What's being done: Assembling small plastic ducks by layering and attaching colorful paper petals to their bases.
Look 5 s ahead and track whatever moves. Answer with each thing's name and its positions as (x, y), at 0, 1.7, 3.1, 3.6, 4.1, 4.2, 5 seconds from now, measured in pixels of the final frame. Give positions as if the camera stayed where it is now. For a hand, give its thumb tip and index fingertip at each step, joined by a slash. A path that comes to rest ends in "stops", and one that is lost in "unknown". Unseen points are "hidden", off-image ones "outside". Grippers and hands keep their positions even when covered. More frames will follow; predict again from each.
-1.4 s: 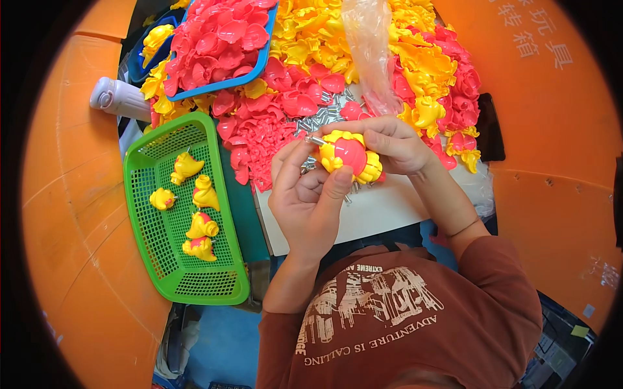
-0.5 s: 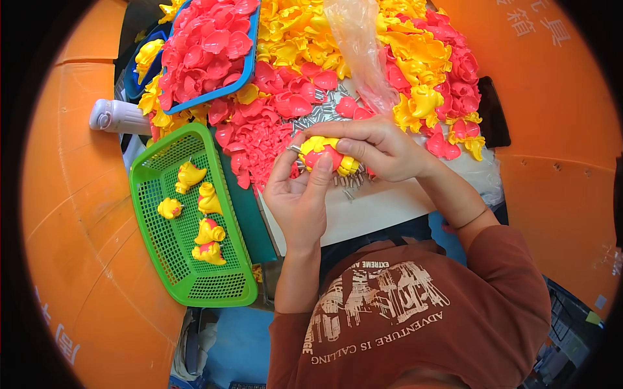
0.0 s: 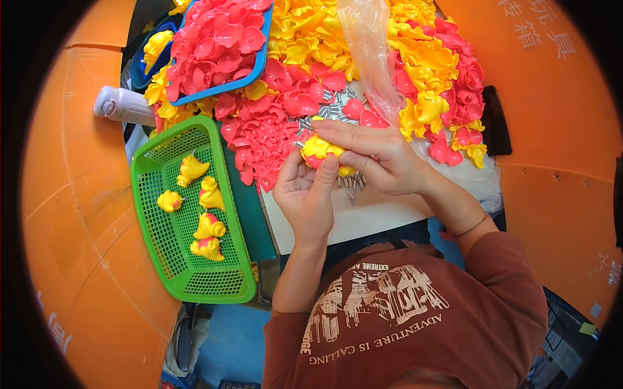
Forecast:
yellow toy figure with red belly: (326, 155) (336, 179) (339, 183) (338, 182) (319, 188) (310, 187) (173, 183)
yellow toy body half: hidden hidden hidden hidden (394, 146) (394, 146) (318, 146)
left hand: (330, 158)/(313, 142) (343, 197)/(328, 164) (362, 196)/(327, 160) (364, 186)/(321, 154) (341, 201)/(313, 165) (331, 198)/(300, 168) (317, 146)/(304, 126)
right hand: (343, 157)/(320, 133) (352, 199)/(323, 165) (350, 180)/(332, 171) (353, 177)/(326, 158) (348, 186)/(336, 171) (341, 179)/(330, 161) (350, 131)/(344, 115)

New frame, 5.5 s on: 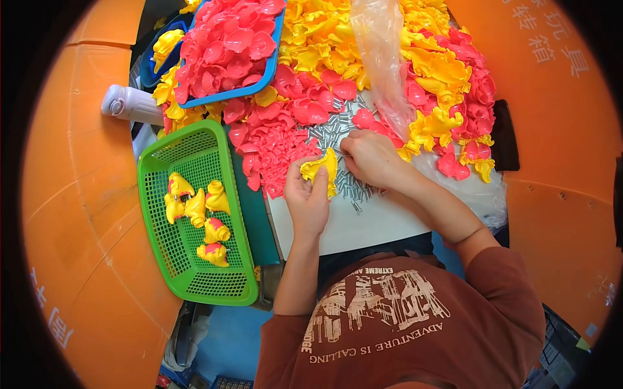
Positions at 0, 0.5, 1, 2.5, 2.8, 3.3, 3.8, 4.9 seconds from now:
yellow toy body half: (322, 170) (330, 171) (340, 177) (323, 164) (327, 156) (330, 154) (334, 155) (313, 182)
metal pin: hidden (342, 149) (335, 158) (304, 160) (308, 151) (310, 154) (315, 157) (292, 173)
red oval belly piece: hidden hidden hidden (344, 152) (343, 163) (330, 169) (331, 175) (298, 189)
left hand: (324, 170)/(317, 158) (326, 170)/(323, 158) (337, 170)/(336, 155) (327, 158)/(319, 147) (296, 154)/(320, 134) (297, 158)/(322, 134) (300, 160)/(330, 137) (303, 184)/(306, 165)
right hand: (350, 157)/(351, 152) (354, 150)/(348, 140) (346, 167)/(342, 158) (350, 172)/(351, 155) (358, 174)/(353, 169) (347, 177)/(347, 169) (348, 184)/(348, 176) (336, 167)/(329, 154)

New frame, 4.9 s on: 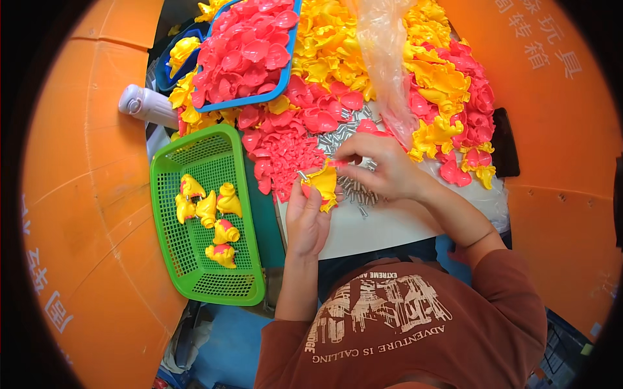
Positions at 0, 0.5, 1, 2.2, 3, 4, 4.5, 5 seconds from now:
yellow toy body half: (322, 186) (348, 191) (346, 197) (325, 168) (362, 184) (357, 188) stops
metal pin: (303, 176) (329, 175) (327, 177) (305, 160) (339, 169) (342, 157) stops
red oval belly piece: (308, 192) (331, 194) (329, 196) (320, 182) (343, 190) (342, 181) (344, 190) (341, 185)
small red ridge piece: (337, 164) (352, 170) (343, 179) (320, 155) (358, 171) hidden hidden hidden
matching yellow toy body half: hidden hidden hidden (340, 67) (367, 146) (363, 184) stops
left hand: (312, 187)/(315, 169) (341, 192)/(341, 169) (327, 195)/(342, 172) (307, 171)/(318, 154) (337, 185)/(350, 159) (326, 173)/(348, 151) (321, 181)/(347, 154) (332, 189)/(349, 157)
right hand: (344, 170)/(338, 158) (353, 180)/(345, 172) (351, 190)/(350, 185) (340, 76)/(344, 61) (370, 154)/(360, 134) (372, 204)/(372, 174) stops

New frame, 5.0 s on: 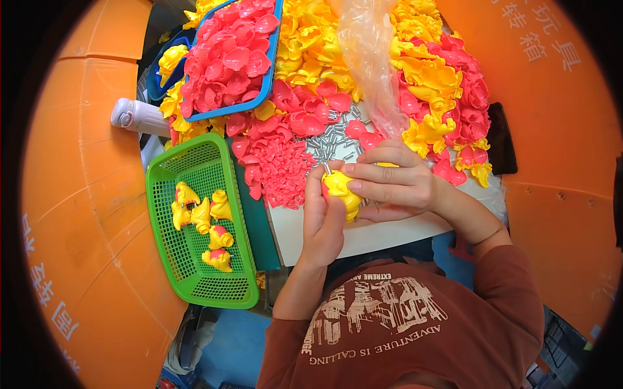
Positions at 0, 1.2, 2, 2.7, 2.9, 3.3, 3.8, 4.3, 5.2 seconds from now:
yellow toy body half: (338, 194) (337, 184) (339, 180) (324, 176) (302, 177) (200, 194) stops
metal pin: (327, 168) (323, 183) (322, 184) (306, 177) (283, 182) hidden hidden hidden hidden
matching yellow toy body half: (344, 193) (343, 194) (342, 191) (326, 179) (304, 178) (200, 194) stops
yellow toy body half: (386, 166) (386, 166) (386, 166) (386, 166) (386, 166) (388, 158) (318, 178) (322, 174) (368, 188)
left hand: (314, 197)/(335, 162) (342, 204)/(332, 168) (342, 203)/(328, 167) (327, 183)/(317, 164) (295, 188)/(287, 171) (285, 182)/(245, 168) (312, 178)/(314, 172) (316, 173)/(314, 168) (359, 186)/(361, 178)
right hand: (360, 206)/(353, 184) (360, 173)/(346, 159) (362, 171)/(345, 164) (336, 157)/(336, 168) (310, 179)/(318, 173) (398, 154)/(398, 150) (371, 181)/(362, 175) (363, 169)/(353, 158) (362, 141)/(356, 132)

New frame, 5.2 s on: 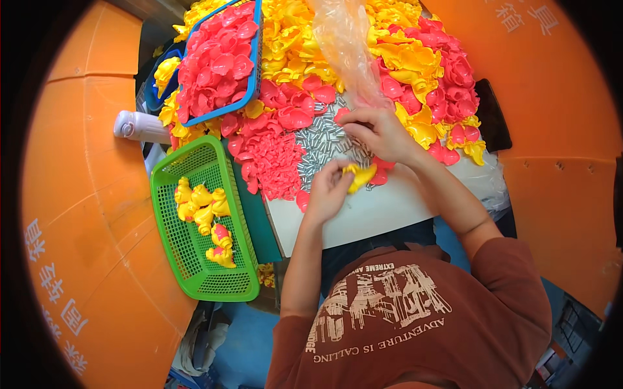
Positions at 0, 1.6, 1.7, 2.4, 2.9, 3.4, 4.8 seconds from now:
yellow toy body half: (359, 175) (334, 157) (335, 157) (340, 167) (300, 171) (305, 161) (308, 151)
metal pin: hidden (341, 140) (340, 141) (333, 152) (285, 173) (291, 163) (292, 153)
left hand: (352, 174)/(353, 167) (327, 155)/(333, 152) (328, 155)/(333, 151) (333, 164)/(339, 160) (306, 172)/(303, 161) (315, 160)/(306, 150) (289, 153)/(303, 137)
right hand: (348, 130)/(342, 122) (346, 140)/(341, 133) (345, 141)/(340, 132) (338, 151)/(331, 144) (338, 117)/(332, 104) (353, 130)/(346, 124) (341, 155)/(335, 135)

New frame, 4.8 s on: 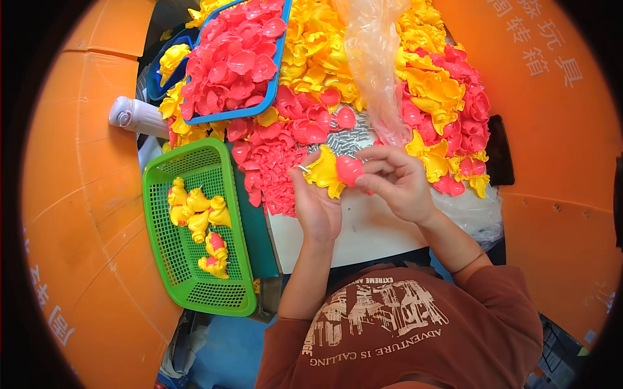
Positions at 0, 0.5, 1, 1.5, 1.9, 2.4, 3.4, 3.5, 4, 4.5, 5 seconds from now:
yellow toy body half: (324, 171) (333, 168) (338, 167) (338, 167) (336, 171) (287, 201) (313, 192) (318, 191) (328, 192) (334, 202) (331, 201)
metal pin: (303, 168) (314, 171) (319, 170) (319, 171) (317, 174) (265, 197) (291, 181) (296, 179) (307, 174) (317, 180) (315, 181)
red oval belly piece: (349, 170) (332, 187) (337, 184) (335, 186) (328, 190) (281, 215) (306, 205) (312, 205) (315, 197) (326, 207) (324, 210)
small red ridge piece: hidden hidden hidden hidden hidden hidden (306, 163) (311, 163) (316, 169) (322, 175) (327, 182)
left hand: (300, 169)/(316, 153) (299, 173)/(328, 152) (307, 172)/(332, 149) (306, 172)/(330, 150) (307, 178)/(331, 157) (262, 201)/(277, 184) (290, 187)/(304, 176) (294, 186)/(311, 175) (297, 182)/(324, 171) (311, 189)/(327, 176) (307, 190)/(326, 178)
right hand: (358, 180)/(354, 158) (345, 193)/(336, 178) (347, 192)/(340, 177) (348, 194)/(339, 181) (339, 201)/(330, 188) (341, 154)/(337, 148) (330, 173)/(309, 163) (338, 173)/(317, 164) (350, 183)/(342, 172) (336, 187)/(332, 180) (335, 186)/(329, 176)

